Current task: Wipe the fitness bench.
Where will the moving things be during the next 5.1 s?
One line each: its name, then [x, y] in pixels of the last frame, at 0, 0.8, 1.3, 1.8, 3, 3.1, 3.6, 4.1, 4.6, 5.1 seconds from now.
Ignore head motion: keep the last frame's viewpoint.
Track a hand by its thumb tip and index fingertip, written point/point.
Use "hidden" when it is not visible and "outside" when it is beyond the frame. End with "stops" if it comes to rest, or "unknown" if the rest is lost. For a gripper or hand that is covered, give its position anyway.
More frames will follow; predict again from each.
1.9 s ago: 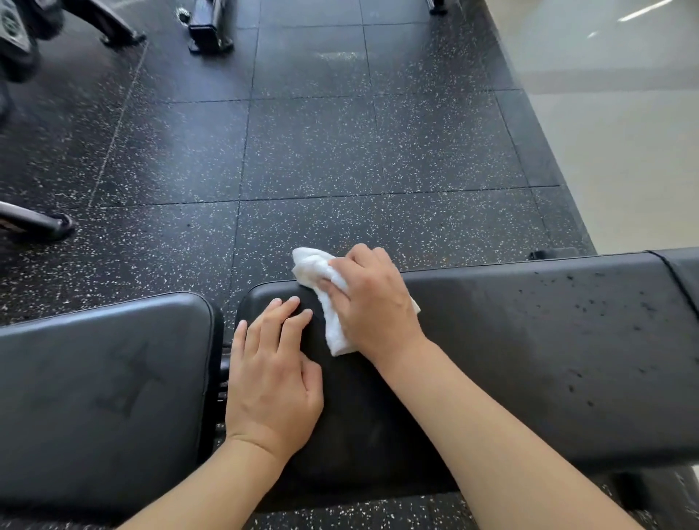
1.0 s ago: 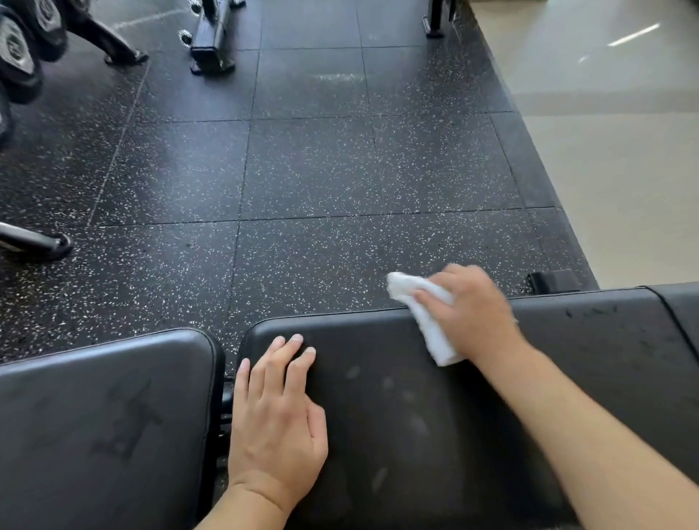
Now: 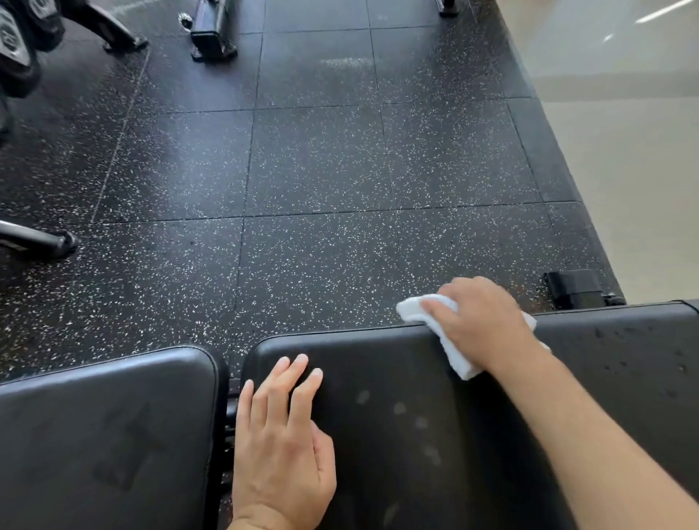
white cleaning cloth: [459, 330] [444, 386] [481, 512] [357, 426] [539, 440] [526, 368] [533, 466] [490, 309] [571, 493] [569, 405]
left hand: [309, 427]/[318, 372] [309, 426]/[314, 376] [309, 425]/[308, 375] [312, 427]/[309, 381] [451, 378]/[436, 332] [451, 379]/[437, 334] [448, 380]/[435, 333] [446, 379]/[437, 333] [449, 379]/[435, 332] [456, 380]/[434, 332]
right hand: [426, 300]/[447, 317] [428, 357]/[436, 356] [474, 479]/[476, 482] [350, 406]/[356, 412] [539, 422]/[543, 426] [529, 353]/[532, 352] [538, 451]/[531, 447] [488, 279]/[490, 274] [572, 472]/[564, 465] [579, 392]/[574, 383]

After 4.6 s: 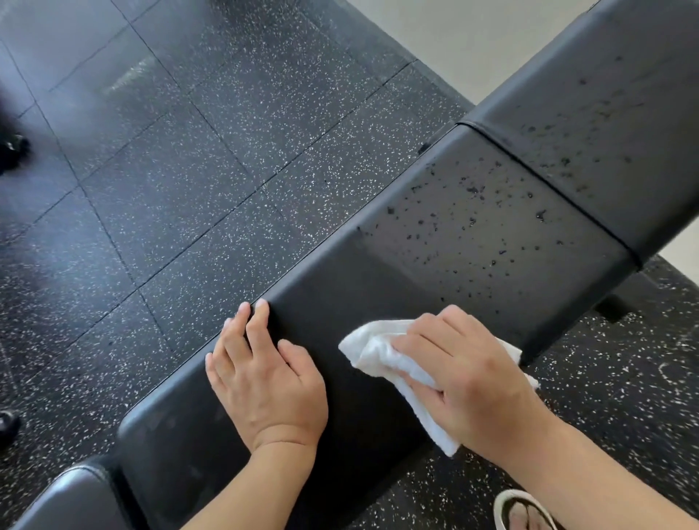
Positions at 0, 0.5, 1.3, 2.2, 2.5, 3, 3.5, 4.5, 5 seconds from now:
white cleaning cloth: [417, 374] [386, 297] [311, 284] [361, 284] [334, 315] [220, 450] [198, 487] [559, 349] [521, 213]
left hand: [281, 345]/[258, 309] [284, 343]/[258, 309] [279, 344]/[255, 312] [281, 345]/[258, 311] [235, 445]/[235, 385] outside/[158, 507] [165, 522]/[173, 491] [484, 275]/[492, 236] [483, 270]/[487, 235]
right hand: [412, 354]/[404, 353] [387, 280]/[381, 274] [304, 268]/[303, 265] [348, 267]/[357, 263] [318, 302]/[335, 293] [204, 438]/[196, 432] [187, 476]/[191, 471] [570, 338]/[572, 329] [521, 212]/[515, 201]

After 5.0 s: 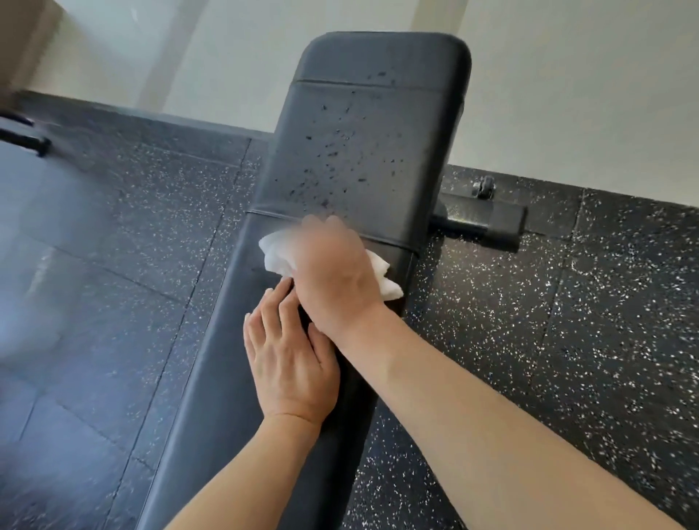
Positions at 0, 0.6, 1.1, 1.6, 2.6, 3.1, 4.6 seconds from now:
white cleaning cloth: [311, 262] [318, 275] [241, 255] [348, 290] [275, 323] [243, 465] [196, 425]
left hand: [310, 321]/[302, 290] [313, 329]/[293, 296] [314, 326]/[292, 289] [313, 328]/[294, 292] [244, 498]/[232, 482] [245, 498]/[234, 480] [251, 496]/[233, 472]
right hand: [312, 261]/[300, 258] [301, 260]/[300, 264] [223, 249]/[218, 248] [347, 273]/[345, 278] [260, 312]/[264, 309] [224, 456]/[236, 446] [187, 421]/[185, 413]

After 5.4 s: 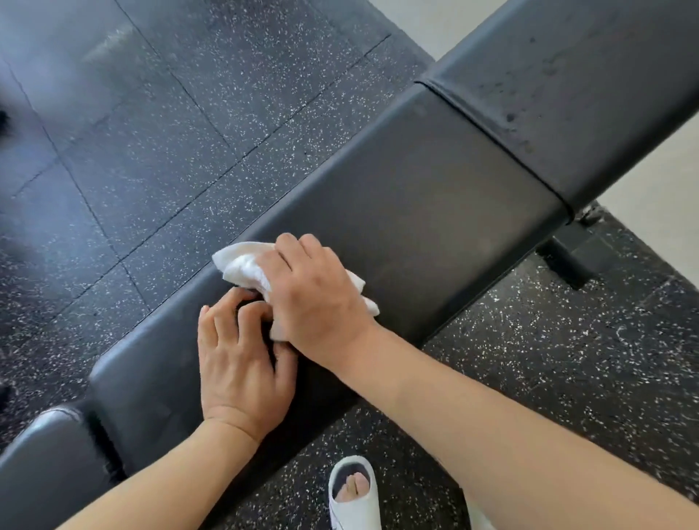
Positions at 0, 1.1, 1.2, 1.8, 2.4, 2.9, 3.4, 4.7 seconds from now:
white cleaning cloth: [280, 284] [544, 233] [531, 241] [556, 221] [444, 332] [511, 268] [508, 249] [421, 148]
left hand: [282, 335]/[267, 314] [439, 251]/[457, 212] [435, 250]/[455, 211] [429, 249]/[451, 208] [431, 251]/[450, 208] [430, 251]/[450, 209] [431, 251]/[450, 209] [440, 250]/[434, 204]
right hand: [285, 291]/[279, 277] [564, 230]/[571, 227] [542, 243]/[553, 239] [568, 227]/[572, 224] [454, 329]/[464, 316] [523, 269]/[530, 264] [522, 245]/[519, 237] [424, 126]/[412, 123]

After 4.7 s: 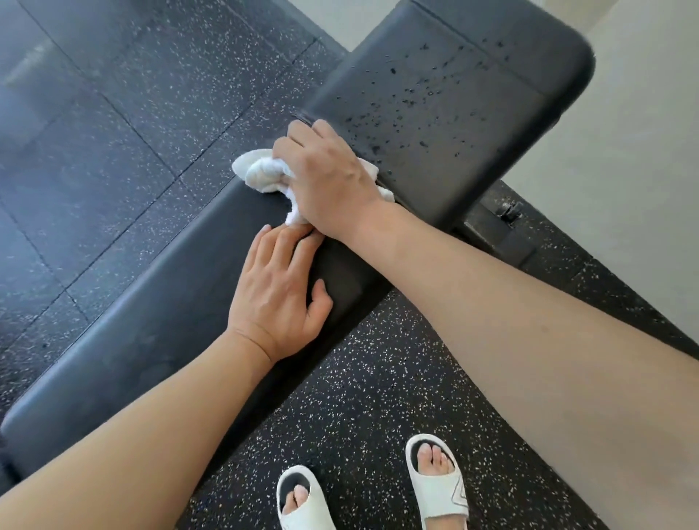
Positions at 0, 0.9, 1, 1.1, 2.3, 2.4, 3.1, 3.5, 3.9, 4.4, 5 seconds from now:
white cleaning cloth: [297, 184] [222, 315] [175, 351] [128, 387] [181, 261] [195, 264] [261, 235] [259, 349] [282, 194] [212, 212] [165, 255]
left hand: [320, 281]/[315, 236] [156, 404]/[162, 359] [131, 424]/[137, 379] [106, 442]/[111, 401] [81, 479]/[82, 435] [82, 480]/[82, 434] [88, 457]/[91, 408] [174, 308]/[166, 272] [178, 299]/[170, 267] [182, 297]/[176, 267] [188, 303]/[179, 268]
right hand: [293, 164]/[285, 160] [205, 309]/[217, 294] [165, 348]/[171, 335] [131, 389]/[127, 375] [171, 263]/[185, 240] [182, 265]/[197, 240] [252, 246]/[259, 219] [253, 349]/[251, 339] [285, 193]/[286, 180] [188, 202]/[207, 198] [147, 240]/[164, 242]

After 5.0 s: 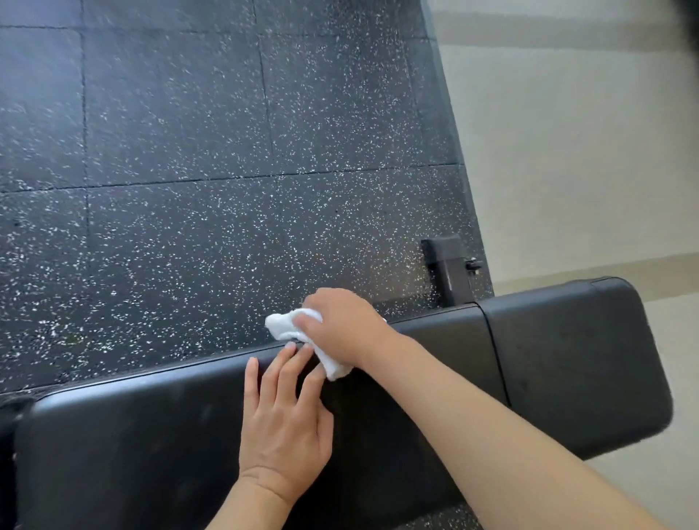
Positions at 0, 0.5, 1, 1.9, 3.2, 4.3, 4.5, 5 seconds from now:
white cleaning cloth: [311, 339] [355, 331] [340, 334] [389, 370] [353, 339] [143, 394] [296, 366] [396, 510]
left hand: [311, 404]/[318, 363] [315, 405]/[322, 363] [315, 403]/[322, 362] [312, 398]/[316, 357] [315, 412]/[291, 360] [76, 483]/[89, 445] [198, 458]/[213, 424] [377, 435]/[413, 397]
right hand: [302, 313]/[316, 326] [339, 306]/[352, 319] [327, 309]/[343, 319] [383, 355]/[383, 352] [328, 311]/[348, 323] [120, 376]/[151, 371] [291, 349]/[309, 348] [389, 486]/[402, 488]

